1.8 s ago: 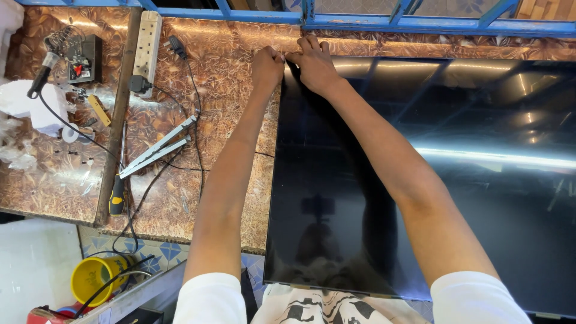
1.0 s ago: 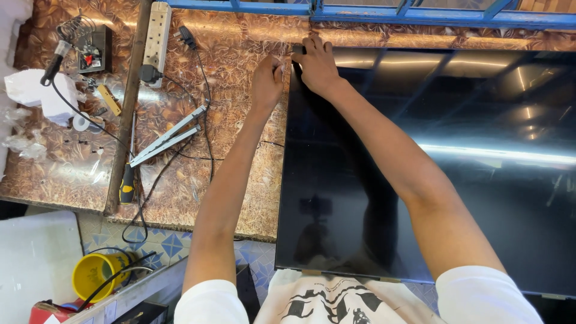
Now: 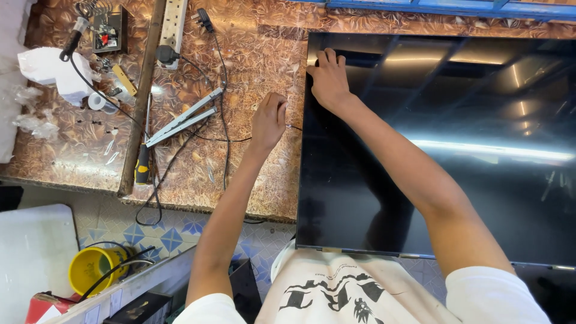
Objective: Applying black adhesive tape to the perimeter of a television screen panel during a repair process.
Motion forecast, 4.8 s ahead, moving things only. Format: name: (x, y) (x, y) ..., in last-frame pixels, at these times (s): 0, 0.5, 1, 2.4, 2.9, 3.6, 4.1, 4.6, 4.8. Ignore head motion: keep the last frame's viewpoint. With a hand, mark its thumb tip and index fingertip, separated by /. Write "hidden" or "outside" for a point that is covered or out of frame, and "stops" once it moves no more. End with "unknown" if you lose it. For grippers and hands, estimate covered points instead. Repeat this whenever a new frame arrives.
thin clear tape backing strip: (295, 90) (291, 110) (274, 171) hidden hidden (191, 300) (186, 307) (190, 307) (191, 304)
left hand: (284, 102)/(285, 106) (282, 130)/(284, 131) (262, 199)/(267, 202) unknown

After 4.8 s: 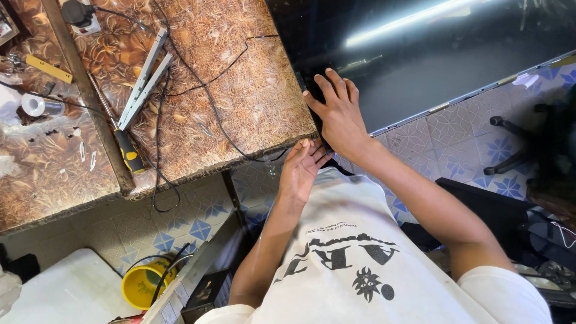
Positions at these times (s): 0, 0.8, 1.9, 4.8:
left hand: (306, 142)/(310, 145) (304, 139)/(309, 143) (304, 138)/(309, 143) (194, 22)/(205, 16)
right hand: (325, 107)/(304, 95) (339, 141)/(317, 127) (346, 156)/(326, 150) (431, 156)/(427, 158)

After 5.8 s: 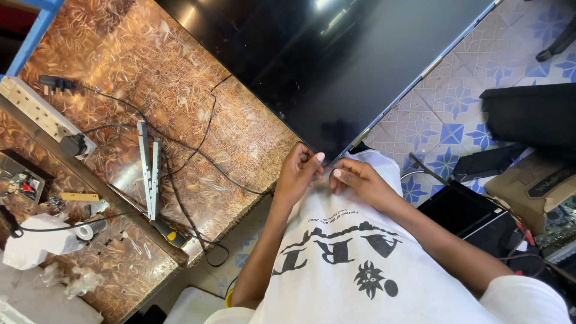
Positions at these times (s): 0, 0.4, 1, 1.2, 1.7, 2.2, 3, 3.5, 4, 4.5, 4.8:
left hand: (321, 156)/(318, 158) (324, 156)/(320, 155) (310, 144)/(306, 148) (295, 131)/(290, 136) (269, 105)/(268, 112) (242, 82)/(244, 91) (205, 52)/(209, 66) (177, 25)/(187, 37) outside outside outside

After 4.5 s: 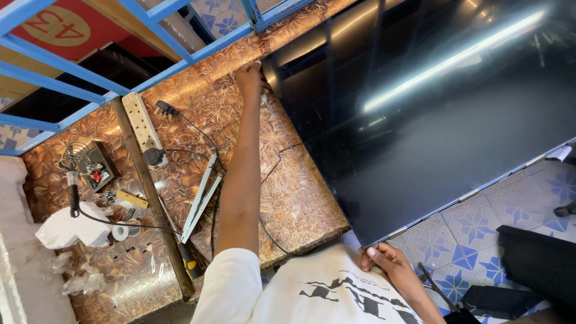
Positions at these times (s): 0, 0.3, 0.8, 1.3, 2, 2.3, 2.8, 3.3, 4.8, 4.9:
left hand: (256, 65)/(262, 65) (259, 62)/(262, 67) (262, 58)/(264, 64) (271, 53)/(270, 53) (277, 49)/(263, 60) (285, 44)/(277, 53) (299, 36)/(291, 43) (300, 36)/(290, 43) (263, 57)/(266, 57) (266, 55)/(267, 55)
right hand: (368, 249)/(366, 263) (368, 249)/(365, 263) (368, 250)/(365, 263) (368, 251)/(366, 261) (368, 250)/(367, 264) (368, 249)/(362, 258) (365, 250)/(364, 258) (367, 249)/(363, 258) (369, 257)/(359, 262) (384, 261)/(370, 260)

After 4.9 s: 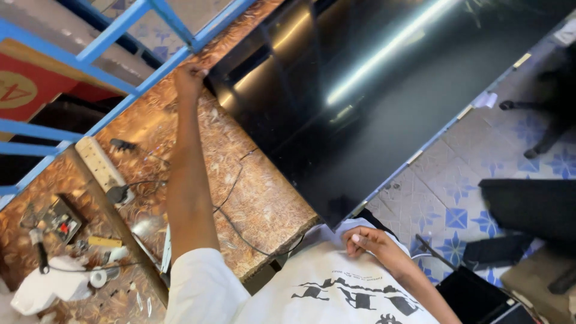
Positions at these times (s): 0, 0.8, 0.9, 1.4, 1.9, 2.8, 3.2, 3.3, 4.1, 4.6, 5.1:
left hand: (206, 70)/(207, 69) (217, 61)/(215, 60) (218, 59)/(216, 58) (220, 56)/(220, 55) (225, 47)/(226, 47) (247, 25)/(249, 25) (258, 12)/(261, 13) (260, 10)/(263, 11) outside outside outside
right hand: (353, 236)/(342, 240) (530, 120)/(517, 130) (534, 97)/(522, 110) (518, 70)/(514, 82) (517, 73)/(517, 85) (519, 71)/(525, 85) (517, 73)/(522, 87) (518, 73)/(521, 86) (520, 71)/(522, 86) (519, 72)/(523, 86) (522, 69)/(518, 84)

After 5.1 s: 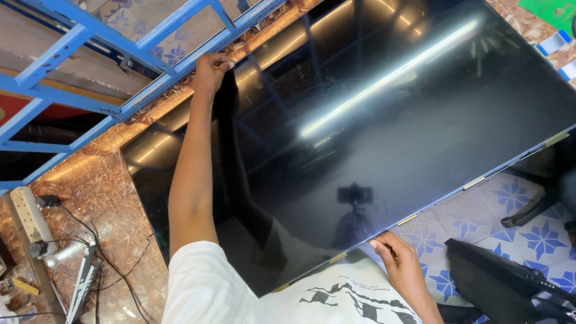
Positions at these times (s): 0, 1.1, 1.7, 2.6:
left hand: (233, 62)/(234, 63) (296, 14)/(296, 15) outside outside
right hand: (374, 243)/(373, 252) (381, 235)/(379, 244) (380, 234)/(375, 238) (382, 228)/(376, 232)

